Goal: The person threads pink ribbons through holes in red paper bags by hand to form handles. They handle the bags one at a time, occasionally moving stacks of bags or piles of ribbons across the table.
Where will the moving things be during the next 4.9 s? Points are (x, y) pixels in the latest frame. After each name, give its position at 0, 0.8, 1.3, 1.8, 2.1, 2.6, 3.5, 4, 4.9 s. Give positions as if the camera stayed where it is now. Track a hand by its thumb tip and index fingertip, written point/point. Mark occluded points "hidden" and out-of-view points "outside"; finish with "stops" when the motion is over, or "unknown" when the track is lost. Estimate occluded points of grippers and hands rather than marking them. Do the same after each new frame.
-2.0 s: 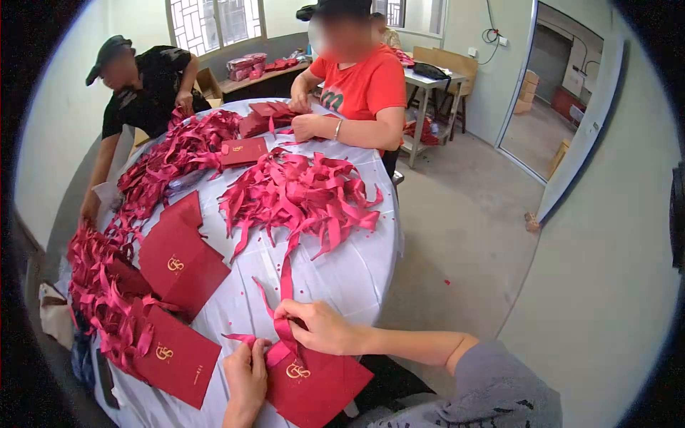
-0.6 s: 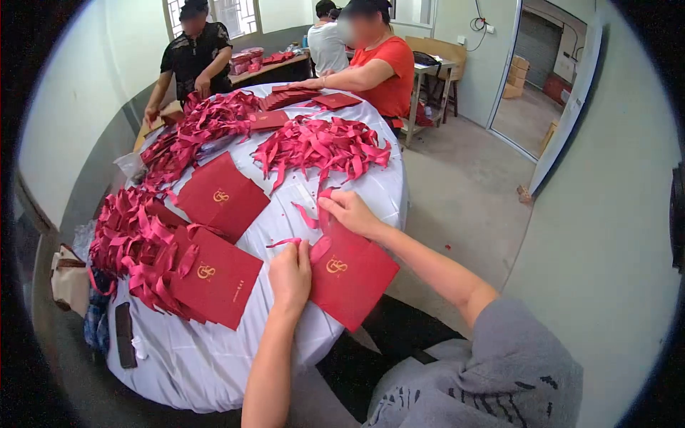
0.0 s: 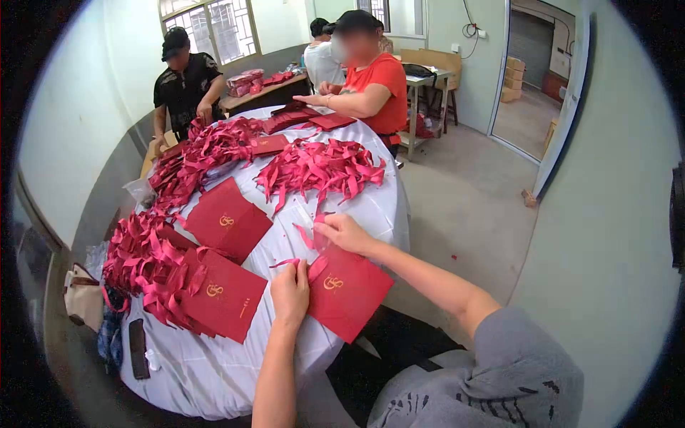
right hand: (314, 226)/(327, 234) (316, 234)/(327, 233) (314, 240)/(323, 233) (317, 240)/(325, 234) (317, 242)/(324, 235) (319, 241)/(325, 233) (319, 240)/(322, 232) (317, 240)/(321, 232) (310, 242)/(311, 233)

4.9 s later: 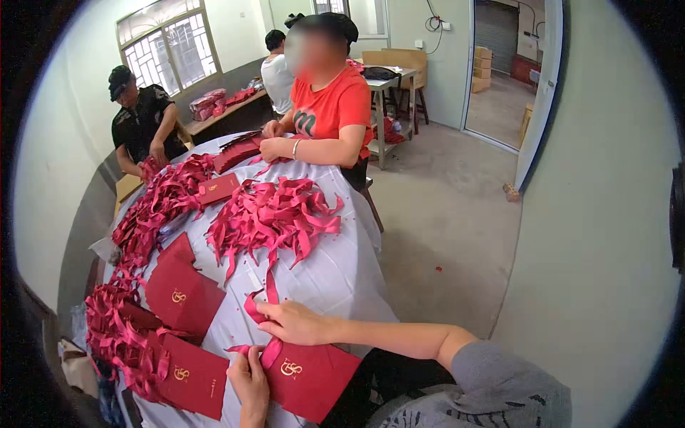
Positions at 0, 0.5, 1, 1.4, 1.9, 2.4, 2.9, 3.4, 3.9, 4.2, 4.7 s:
red paper bag with gold logo: (310, 379) (308, 377) (302, 373) (298, 374) (299, 367) (293, 368) (294, 366) (310, 378) (319, 380) stops
pink satin ribbon: (272, 352) (270, 352) (269, 351) (269, 354) (269, 347) (265, 348) (268, 350) (295, 357) (291, 361) (294, 359) (287, 361)
left hand: (251, 348)/(260, 349) (250, 346)/(258, 346) (255, 347)/(255, 349) (257, 346)/(253, 348) (275, 349)/(235, 339) (268, 347)/(225, 332) (329, 383)/(290, 345) (353, 414)/(333, 360) (356, 393)/(341, 357) (357, 395)/(343, 358) (355, 393)/(346, 362)
right hand: (260, 326)/(260, 313) (260, 323)/(259, 310) (241, 335)/(242, 326) (233, 342)/(235, 340) (235, 331)/(244, 324) (234, 301)/(231, 296) (288, 325)/(293, 319) (291, 326)/(294, 318) (266, 350)/(274, 340) (268, 349)/(271, 339) (300, 355)/(293, 350)

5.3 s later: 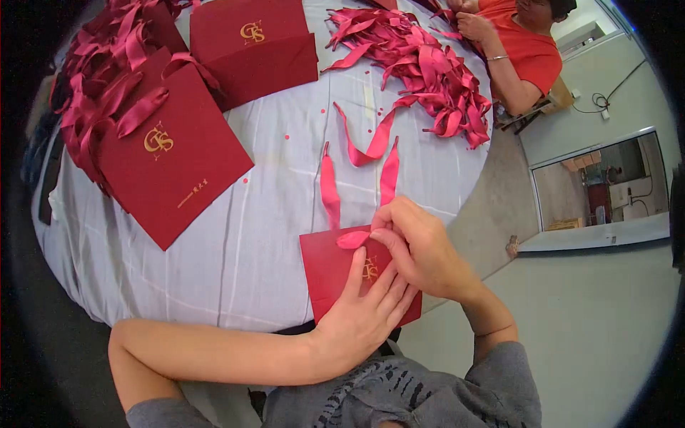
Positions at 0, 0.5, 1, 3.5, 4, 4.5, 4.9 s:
red paper bag with gold logo: (362, 276) (361, 276) (361, 277) hidden hidden (373, 217) (369, 217)
pink satin ribbon: (356, 239) (353, 240) (349, 242) hidden hidden (408, 139) (406, 136)
right hand: (380, 231)/(383, 225) (364, 223)/(367, 219) (320, 199)/(341, 201) unknown

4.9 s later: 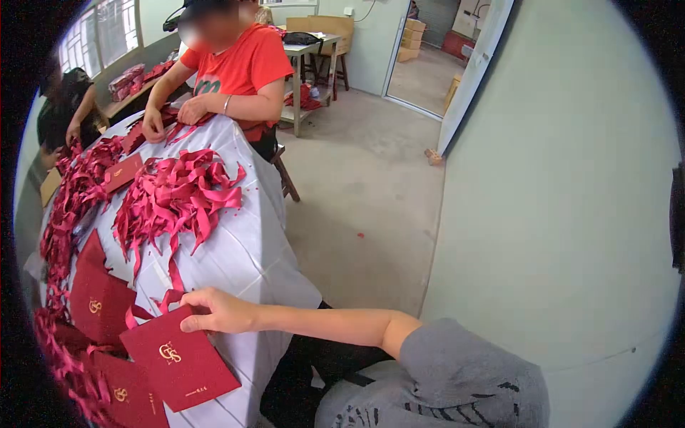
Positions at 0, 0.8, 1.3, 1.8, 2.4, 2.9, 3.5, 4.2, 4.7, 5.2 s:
red paper bag with gold logo: (181, 360) (154, 369) (152, 366) (155, 371) (139, 349) (125, 364) (154, 362) (159, 369) (147, 359) (131, 350)
pink satin ribbon: (152, 308) (114, 363) (122, 312) (120, 371) (100, 322) (85, 344) (106, 334) (112, 339) (107, 331) (116, 371)
pink satin ribbon: (175, 274) (175, 274) (175, 274) (175, 274) (175, 274) (165, 300) (127, 325) (153, 321) (175, 312) (176, 341)
left hand: outside (127, 393)/(117, 386) (131, 372)/(122, 366) (147, 396)/(136, 390) (114, 374)/(109, 371) (105, 388)/(101, 387) (121, 378)/(121, 368) (127, 377)/(129, 365) (136, 379)/(126, 367) (140, 380)/(127, 371)
right hand: (181, 331)/(181, 322) (170, 331)/(160, 319) (161, 342)/(127, 331) (155, 365)/(150, 356) (200, 246)/(192, 237) (163, 324)/(167, 306) (114, 359)/(115, 349) (133, 361)/(132, 354) (138, 374)/(141, 368) (141, 366)/(149, 361)

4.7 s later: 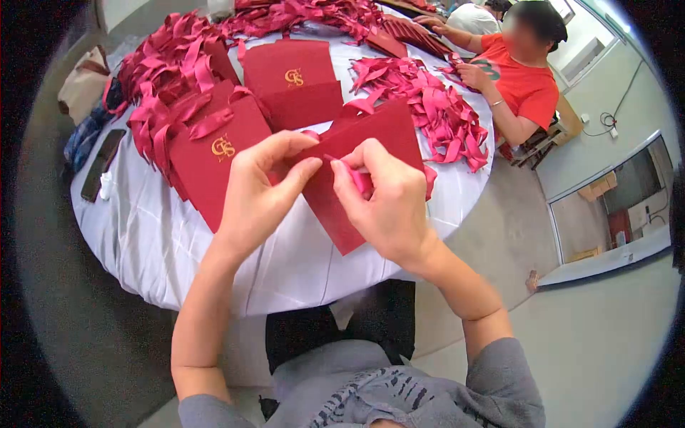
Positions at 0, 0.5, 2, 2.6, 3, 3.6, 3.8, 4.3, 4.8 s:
red paper bag with gold logo: (362, 171) (393, 153) (405, 182) (408, 185) (417, 187) (409, 184) (424, 183) (435, 176) (392, 145)
pink satin ribbon: (359, 108) (337, 138) (359, 134) (374, 143) (379, 147) (375, 145) (386, 145) (390, 118) (362, 83)
pink satin ribbon: (426, 180) (411, 190) (427, 233) (415, 204) (360, 159) (428, 171) (432, 185) (436, 204) (401, 176)
left hand: (314, 165)/(315, 146) (347, 175)/(360, 154) (358, 170)/(373, 153) (371, 176)/(380, 159) (379, 183)/(400, 168) (386, 186)/(396, 172) (391, 177)/(400, 162) (416, 165)/(431, 143) (357, 110)/(357, 97)
right hand: (337, 167)/(355, 170) (363, 170)/(374, 177) (373, 160)/(371, 154) (367, 102)/(363, 107) (324, 34)/(324, 48) (432, 183)/(440, 182) (396, 212)/(408, 199) (402, 213)/(409, 205) (422, 215)/(416, 207)

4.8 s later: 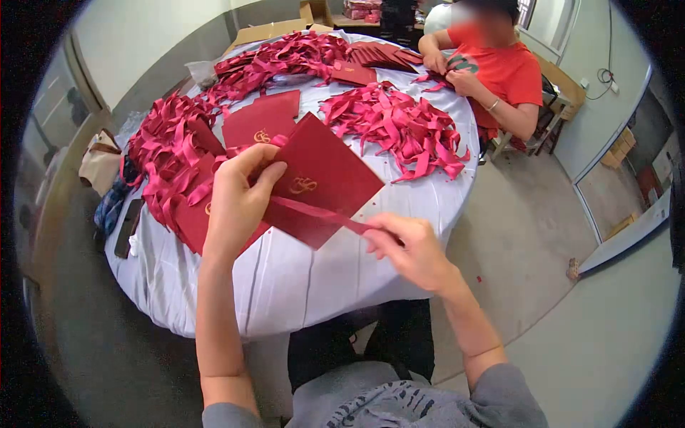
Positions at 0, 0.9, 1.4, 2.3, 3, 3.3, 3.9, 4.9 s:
red paper bag with gold logo: (319, 184) (344, 234) (352, 234) (367, 218) (378, 218) (374, 217) (373, 219) (383, 238)
pink satin ribbon: (278, 141) (320, 168) (336, 177) (348, 187) (362, 186) (359, 183) (309, 184) (330, 193)
pink satin ribbon: (316, 212) (325, 254) (341, 257) (363, 251) (365, 248) (364, 247) (367, 245) (385, 262)
left hand: (279, 165)/(278, 153) (321, 196)/(326, 176) (337, 209)/(346, 192) (357, 220)/(365, 204) (364, 214)/(374, 199) (365, 213)/(375, 198) (357, 214)/(365, 197) (373, 231)/(372, 226)
right hand: (370, 239)/(363, 232) (385, 217)/(375, 210) (365, 215)/(369, 222) (379, 219)/(380, 219) (381, 215)/(383, 214) (382, 213)/(384, 216) (379, 210)/(391, 196) (376, 219)/(376, 215)

